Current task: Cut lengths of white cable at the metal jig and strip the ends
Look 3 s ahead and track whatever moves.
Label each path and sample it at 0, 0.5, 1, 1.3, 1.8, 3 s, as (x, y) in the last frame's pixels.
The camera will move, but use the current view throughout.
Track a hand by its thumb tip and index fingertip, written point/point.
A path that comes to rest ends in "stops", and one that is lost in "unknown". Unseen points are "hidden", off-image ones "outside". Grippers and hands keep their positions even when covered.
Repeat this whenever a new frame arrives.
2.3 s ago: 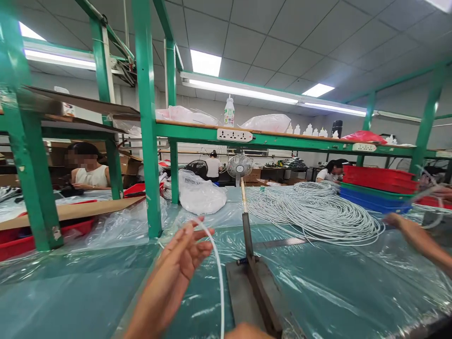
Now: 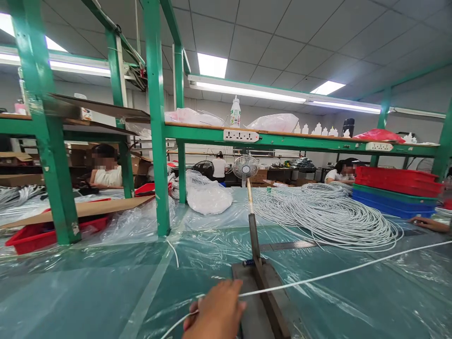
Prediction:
cutter lever with wooden handle: (251, 211) (251, 211) (252, 210) (264, 210) (296, 281) (284, 238)
long white cable: (249, 294) (270, 298) (270, 296) (270, 296) (268, 294) (260, 304)
left hand: (243, 298)/(242, 289) (260, 283)/(259, 311) (264, 295)/(252, 304) (263, 294)/(252, 304) (262, 291)/(254, 304) (257, 297)/(253, 327)

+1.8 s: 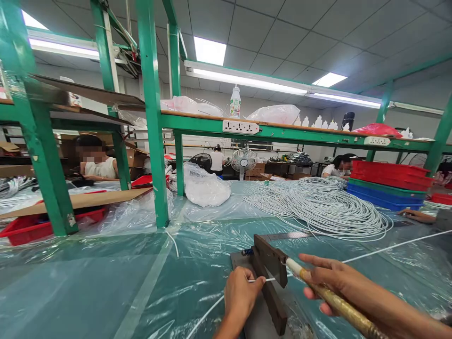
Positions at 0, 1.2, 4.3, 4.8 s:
cutter lever with wooden handle: (294, 267) (284, 227) (250, 202) (250, 202)
long white cable: (266, 280) (259, 289) (211, 285) (257, 284)
left hand: (260, 277)/(252, 289) (256, 283)/(251, 310) unknown
right hand: (303, 276)/(297, 261) (296, 209)/(288, 218) (201, 279)/(180, 288) unknown

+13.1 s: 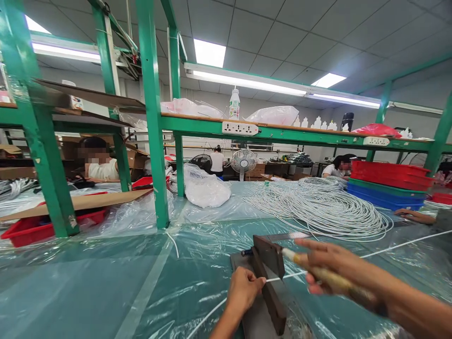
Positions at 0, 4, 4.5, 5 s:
cutter lever with wooden handle: (290, 255) (250, 203) stops
long white cable: (268, 281) (213, 285) (252, 284) (267, 283)
right hand: (298, 257)/(294, 242) (203, 278)/(182, 287) unknown

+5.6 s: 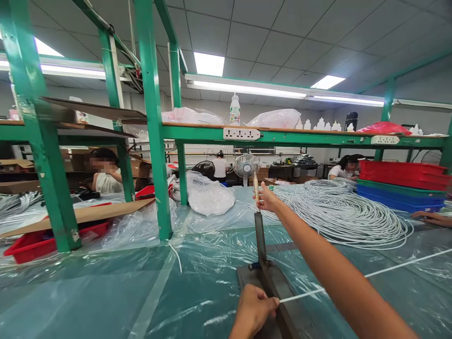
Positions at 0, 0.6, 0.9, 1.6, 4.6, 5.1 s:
cutter lever with wooden handle: (258, 208) (311, 296) (315, 310) (306, 279) (256, 210) (256, 210)
long white cable: (281, 301) (282, 301) (282, 301) (261, 288) (227, 296) (260, 298)
left hand: (277, 300)/(276, 316) (277, 298)/(276, 314) (277, 298)/(275, 313) (267, 283)/(257, 304) unknown
right hand: (263, 182)/(254, 192) (327, 311)/(319, 293) outside (328, 290)/(310, 279) (214, 275)/(198, 296) (211, 315)/(226, 319)

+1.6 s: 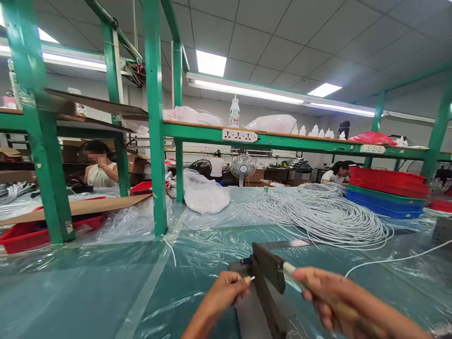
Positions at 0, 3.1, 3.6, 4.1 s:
cutter lever with wooden handle: (290, 269) (250, 209) stops
long white cable: (251, 279) (220, 285) (249, 288) (266, 294)
right hand: (308, 277)/(294, 269) (208, 266)/(192, 284) (203, 302)/(218, 305) (245, 217)/(243, 224)

